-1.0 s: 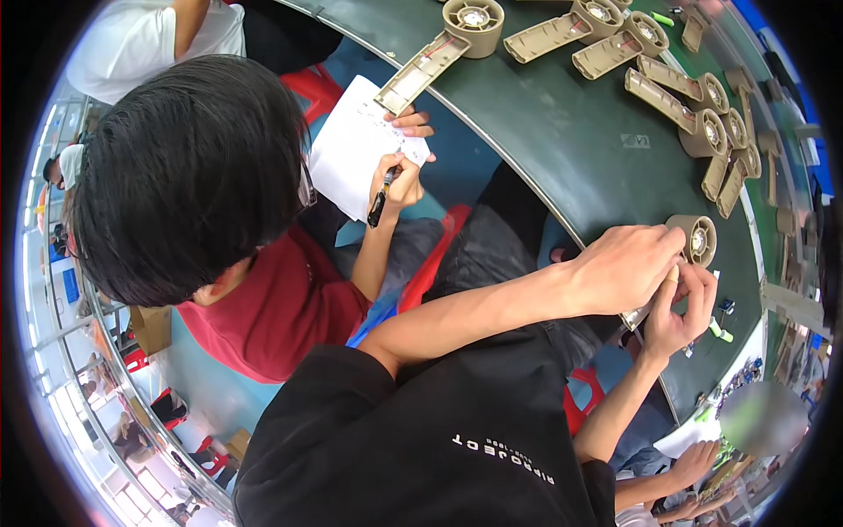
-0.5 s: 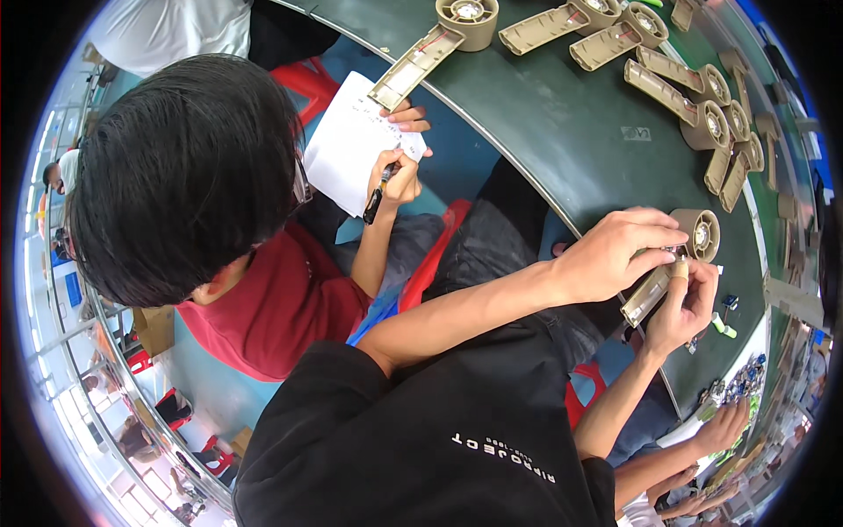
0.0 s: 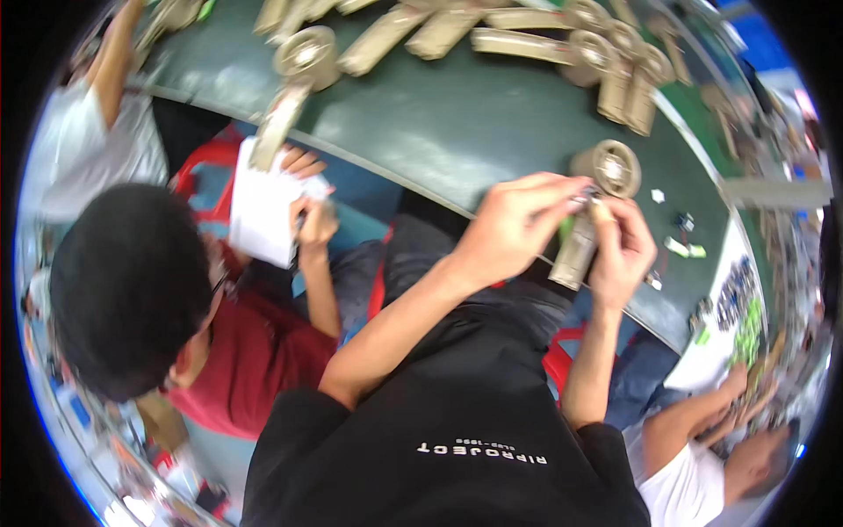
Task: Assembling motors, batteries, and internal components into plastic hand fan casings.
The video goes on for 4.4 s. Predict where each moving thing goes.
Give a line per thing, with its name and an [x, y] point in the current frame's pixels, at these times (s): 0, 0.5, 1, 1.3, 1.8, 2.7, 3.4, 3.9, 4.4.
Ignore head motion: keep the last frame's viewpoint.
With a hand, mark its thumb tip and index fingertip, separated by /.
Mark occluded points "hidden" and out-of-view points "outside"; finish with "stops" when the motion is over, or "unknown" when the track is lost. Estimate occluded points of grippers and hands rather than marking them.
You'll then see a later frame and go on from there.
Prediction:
tan plastic fan casing: [595, 211] [617, 216] [610, 212] [608, 224] [612, 217] [613, 221] [606, 215] [620, 207] outside
blue circuit board with green battery: [586, 196] [598, 202] [590, 198] [589, 202] [590, 198] [604, 209] [610, 217] [630, 209] outside
left hand: [570, 205]/[585, 183] [565, 209]/[584, 189] [564, 203]/[582, 181] [579, 209]/[596, 190] [564, 206]/[577, 179] [561, 214]/[574, 190] [562, 221]/[577, 197] [572, 212]/[584, 189] outside
right hand: [598, 210]/[595, 205] [592, 211]/[587, 202] [580, 208]/[583, 199] [591, 207]/[593, 206] [582, 209]/[582, 205] [579, 211]/[589, 206] [576, 218]/[588, 207] [576, 227]/[610, 204] outside

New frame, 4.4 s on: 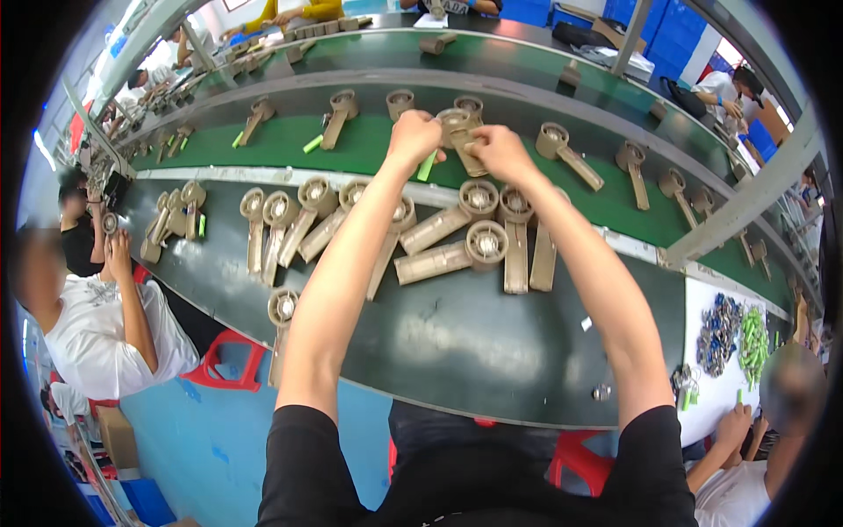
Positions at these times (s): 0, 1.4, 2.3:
tan plastic fan casing: [462, 140] [481, 202] [481, 202]
blue circuit board with green battery: [428, 155] [452, 216] [452, 216]
tan plastic fan casing: [400, 107] [400, 107] [510, 325]
left hand: [436, 121]/[434, 129] [518, 366]/[515, 354] [518, 373]/[518, 367]
right hand: [466, 148]/[473, 135] [641, 339]/[657, 316] [543, 364]/[536, 349]

